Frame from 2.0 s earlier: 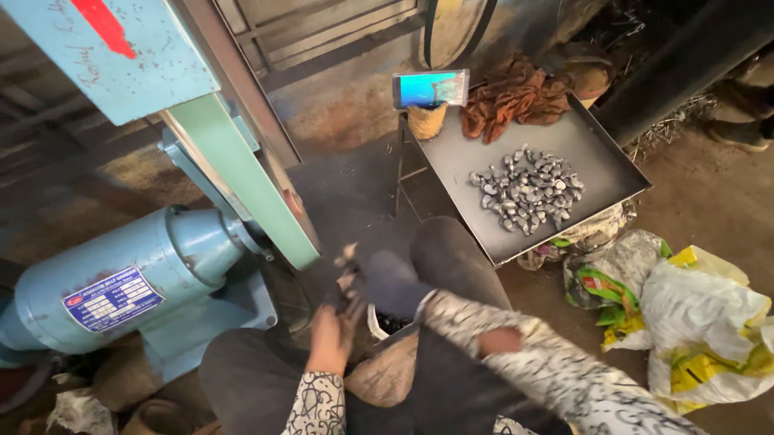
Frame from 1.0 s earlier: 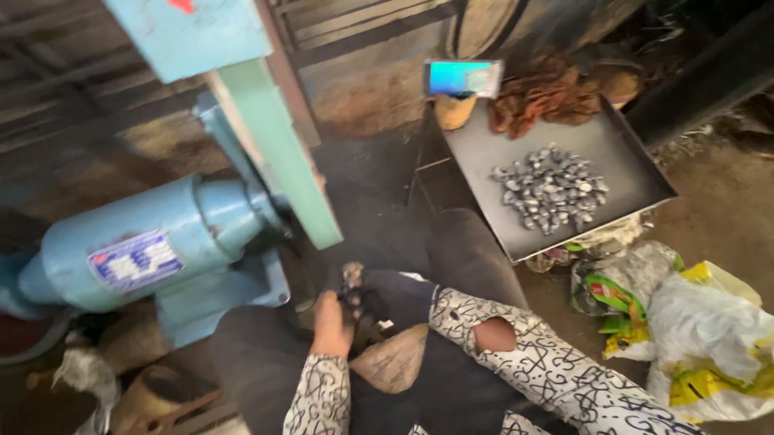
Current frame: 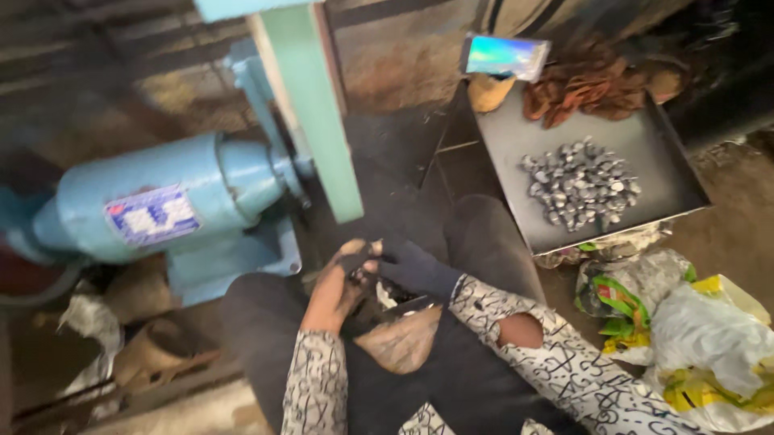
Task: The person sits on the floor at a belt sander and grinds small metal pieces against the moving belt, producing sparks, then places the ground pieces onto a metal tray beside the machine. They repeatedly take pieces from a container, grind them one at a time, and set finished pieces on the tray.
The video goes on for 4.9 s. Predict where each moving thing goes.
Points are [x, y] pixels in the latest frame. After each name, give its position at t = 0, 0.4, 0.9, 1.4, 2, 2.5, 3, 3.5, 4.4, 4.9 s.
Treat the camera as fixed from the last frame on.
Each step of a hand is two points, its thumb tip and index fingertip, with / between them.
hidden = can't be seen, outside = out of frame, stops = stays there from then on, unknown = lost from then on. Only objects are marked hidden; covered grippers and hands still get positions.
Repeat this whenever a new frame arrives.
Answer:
small metal piece: [366, 265] [369, 221] [367, 241] [370, 215] [358, 231] [387, 251] hidden hidden hidden hidden
small metal piece: hidden hidden hidden hidden hidden hidden hidden [364, 254] [368, 260] [376, 214]
left hand: [354, 251]/[358, 238] [374, 239]/[378, 217] [359, 243]/[366, 236] [360, 240]/[367, 222] [361, 237]/[362, 228] [378, 274]/[374, 242] [391, 281]/[396, 248] [349, 249]/[354, 242] [356, 250]/[361, 240] [369, 238]/[374, 217]
right hand: [366, 263]/[362, 257] [377, 215]/[375, 224] [376, 250]/[378, 243] [377, 207]/[373, 217] [371, 239]/[372, 247] [423, 212]/[416, 203] [472, 163]/[466, 159] [370, 267]/[368, 277] [369, 269]/[362, 259] [384, 215]/[377, 223]

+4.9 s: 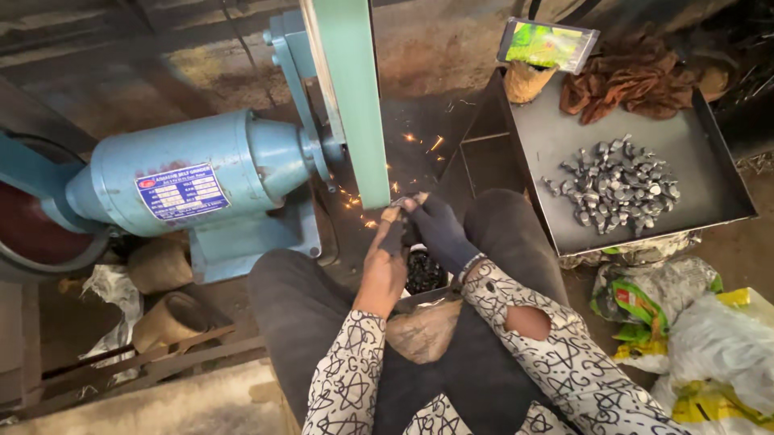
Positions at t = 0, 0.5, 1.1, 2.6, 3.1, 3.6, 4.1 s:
small metal piece: [400, 203] [390, 233] [396, 222] hidden hidden hidden hidden
small metal piece: hidden hidden hidden [388, 242] [383, 218] [384, 256] [403, 206]
left hand: [393, 226]/[398, 206] [378, 236]/[380, 218] [393, 231]/[393, 210] [382, 248]/[379, 224] [377, 229]/[391, 222] [380, 242]/[387, 226] [394, 226]/[404, 207]
right hand: [409, 205]/[401, 212] [395, 238]/[392, 226] [407, 231]/[409, 238] [398, 240]/[393, 243] [388, 219]/[389, 229] [397, 251]/[395, 245] [412, 205]/[407, 213]

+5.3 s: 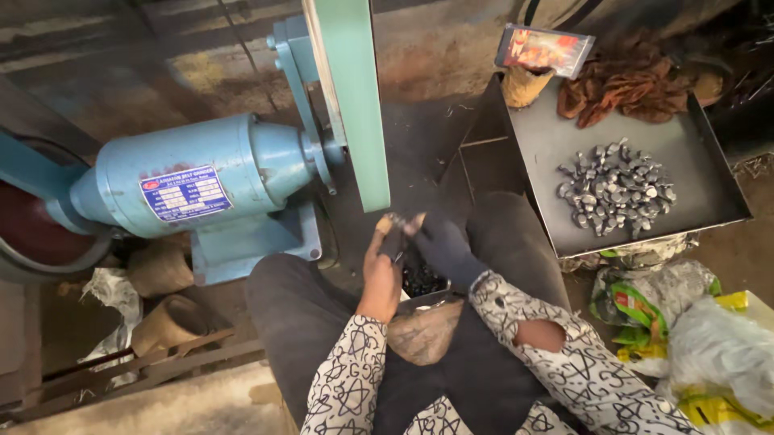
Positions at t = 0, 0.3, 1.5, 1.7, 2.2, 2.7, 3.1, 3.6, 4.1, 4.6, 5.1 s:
small metal piece: hidden hidden hidden hidden hidden hidden [376, 242] [382, 242] [384, 216] [386, 238] [398, 225]
left hand: [392, 231]/[394, 214] [383, 229]/[386, 221] [475, 343]/[492, 301] [434, 318]/[446, 280] [413, 306]/[423, 261] [413, 287]/[422, 256] [371, 235]/[372, 230] [371, 230]/[379, 226] [378, 221]/[389, 220] [364, 235]/[369, 222] [394, 231]/[394, 216]
right hand: [406, 222]/[412, 220] [396, 233]/[389, 233] [561, 183]/[608, 155] [639, 169]/[707, 158] [632, 136]/[672, 131] [572, 136]/[579, 127] [388, 248]/[394, 240] [389, 244]/[383, 256] [389, 214]/[393, 228] [391, 233]/[388, 242] [406, 220]/[401, 234]

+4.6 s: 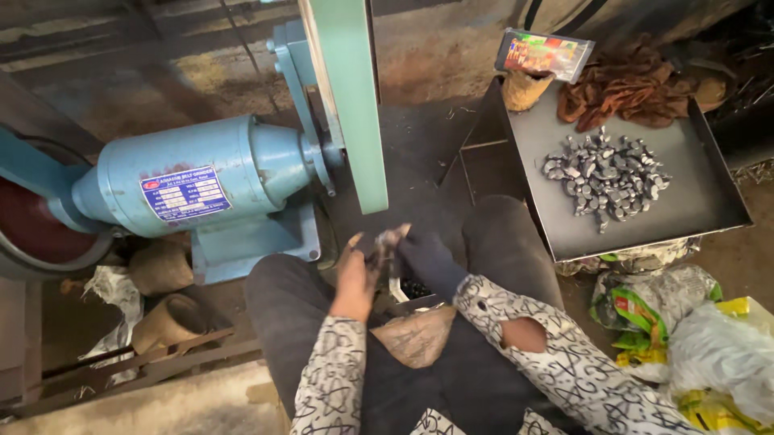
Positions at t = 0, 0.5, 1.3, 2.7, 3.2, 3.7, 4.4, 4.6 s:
small metal piece: [385, 240] [397, 228] [395, 229] hidden hidden hidden hidden hidden
small metal piece: hidden hidden hidden hidden [472, 170] [384, 245] [383, 228] [379, 262]
left hand: [362, 237]/[368, 224] [392, 233]/[392, 219] [394, 235]/[395, 216] [424, 293]/[439, 262] [412, 265]/[425, 233] [371, 239]/[377, 234] [377, 238]/[384, 228] [377, 242]/[381, 228]
right hand: [389, 236]/[386, 244] [404, 223]/[400, 237] [405, 235]/[405, 234] [555, 176]/[554, 164] [489, 171]/[495, 162] [389, 267]/[384, 269] [395, 239]/[392, 235] [386, 250]/[384, 248]

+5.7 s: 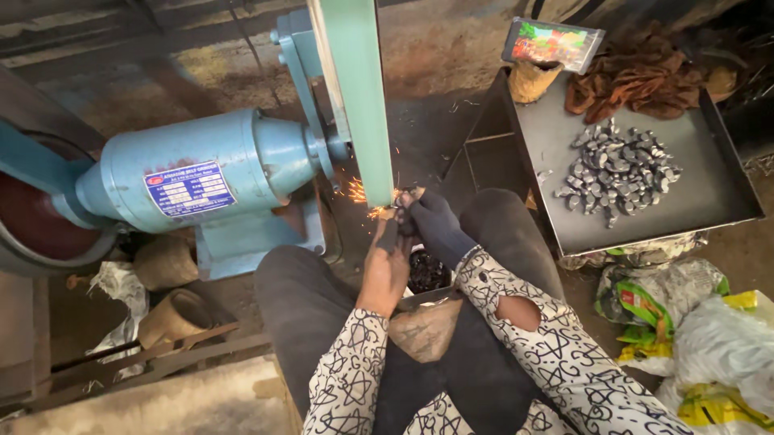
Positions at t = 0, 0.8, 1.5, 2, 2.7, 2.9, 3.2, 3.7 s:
small metal piece: hidden hidden [508, 142] [384, 246] [390, 217] [397, 223] [398, 206] [396, 229]
left hand: [390, 224]/[397, 207] [389, 237]/[384, 217] [414, 270]/[426, 236] [370, 239]/[369, 230] [382, 225]/[392, 217] [382, 235]/[388, 225] [397, 236]/[398, 214] [387, 238]/[389, 219]
right hand: [404, 193]/[398, 200] [399, 232]/[398, 224] [499, 150]/[507, 149] [404, 296]/[386, 266] [396, 222]/[392, 239] [400, 242]/[400, 225] [404, 207]/[402, 217] [399, 234]/[399, 235]

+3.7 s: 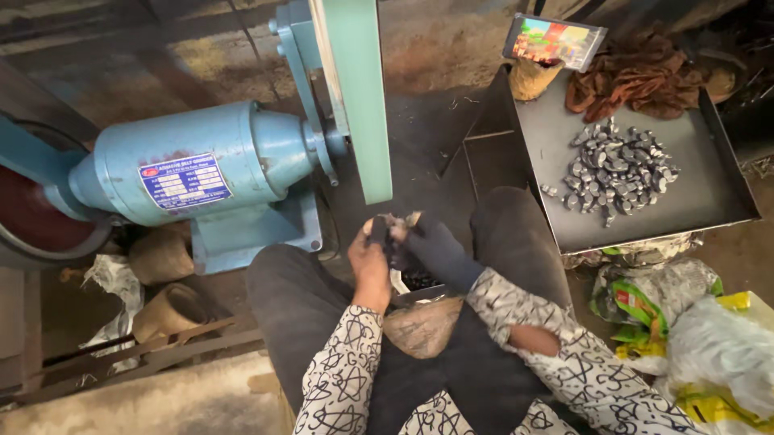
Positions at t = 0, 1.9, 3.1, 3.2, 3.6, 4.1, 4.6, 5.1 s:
small metal piece: hidden [457, 180] [381, 253] [381, 249] [405, 201] [396, 208] stops
left hand: [384, 234]/[386, 215] [407, 257]/[412, 226] [375, 236]/[379, 223] [373, 238]/[375, 218] [401, 220]/[404, 199] [385, 225]/[386, 209] [394, 227]/[393, 211] [386, 240]/[381, 216]
right hand: [396, 230]/[396, 232] [465, 189]/[462, 181] [395, 237]/[392, 242] [393, 233]/[393, 240] [412, 198]/[408, 206] [400, 201]/[395, 207] [403, 233]/[403, 233] [402, 231]/[398, 224]

